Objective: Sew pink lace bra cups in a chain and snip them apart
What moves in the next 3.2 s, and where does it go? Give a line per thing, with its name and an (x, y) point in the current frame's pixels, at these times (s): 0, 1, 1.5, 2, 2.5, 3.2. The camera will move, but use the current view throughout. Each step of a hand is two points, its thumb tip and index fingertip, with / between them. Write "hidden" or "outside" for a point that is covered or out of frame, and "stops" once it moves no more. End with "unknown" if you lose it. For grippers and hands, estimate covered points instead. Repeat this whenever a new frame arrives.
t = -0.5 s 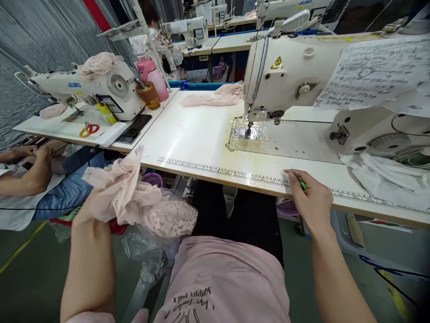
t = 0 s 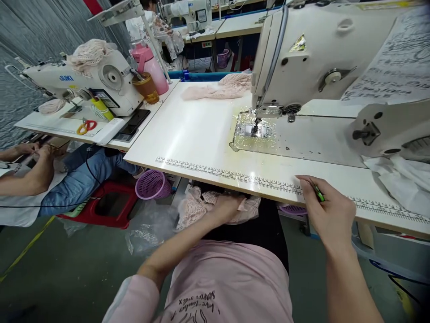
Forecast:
green thread snips: (318, 192) (321, 190) (322, 190) (245, 223) (242, 224) (218, 202)
bundle of pink lace bra cups: (215, 206) (207, 200) stops
chain of pink lace bra cups: (218, 88) (224, 79) (214, 120) (212, 151) (215, 154) (214, 155)
left hand: (239, 208)/(243, 199) (207, 90)/(203, 90) (184, 186)/(191, 183) (214, 236)/(213, 236) (212, 200)/(221, 210) (211, 201)/(219, 216)

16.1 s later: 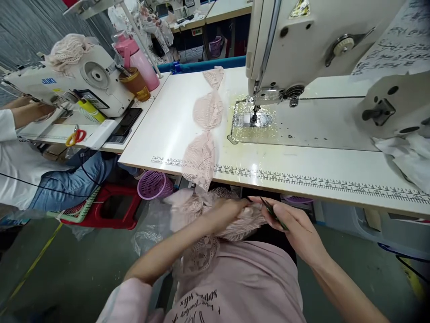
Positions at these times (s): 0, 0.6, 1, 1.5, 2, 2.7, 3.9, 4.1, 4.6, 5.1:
green thread snips: (274, 214) (246, 221) (245, 219) (234, 238) (263, 211) (213, 213) (197, 247) (194, 282) (207, 242) (219, 204)
bundle of pink lace bra cups: (218, 215) (206, 202) stops
chain of pink lace bra cups: (203, 148) (203, 148) (203, 148) (206, 121) (209, 133) (204, 153) (203, 148) (216, 153) stops
left hand: (243, 213)/(249, 207) (204, 252)/(201, 241) (163, 229)/(173, 229) (211, 89)/(205, 94) (199, 176)/(199, 171) (203, 220)/(208, 231) (190, 192)/(199, 192) (202, 179)/(214, 181) (218, 215)/(222, 219) (218, 224)/(219, 228)
right hand: (275, 204)/(252, 199) (236, 217)/(226, 213) (237, 215)/(228, 212) (218, 235)/(210, 233) (256, 215)/(238, 206) (212, 213)/(214, 230) (198, 241)/(188, 244) (184, 300)/(178, 298) (235, 214)/(219, 217) (218, 202)/(225, 221)

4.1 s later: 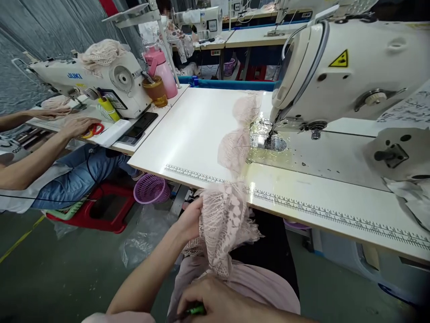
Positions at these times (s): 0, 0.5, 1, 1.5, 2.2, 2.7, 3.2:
green thread snips: (193, 311) (213, 265) (230, 224) (252, 197) (197, 299) (222, 298) (233, 224)
chain of pink lace bra cups: (232, 170) (230, 168) (229, 171) (229, 170) (228, 179) (240, 172) (233, 176)
left hand: (214, 195)/(225, 197) (230, 237)/(232, 241) (229, 247)/(228, 251) (214, 257)/(215, 238) (212, 205)/(219, 204) (227, 219)/(237, 231) (207, 236)/(223, 247)
right hand: outside (255, 242)/(234, 240) (231, 222)/(235, 244) (247, 197)/(234, 185) (197, 303)/(182, 304) (217, 308)/(196, 291) (233, 224)/(226, 240)

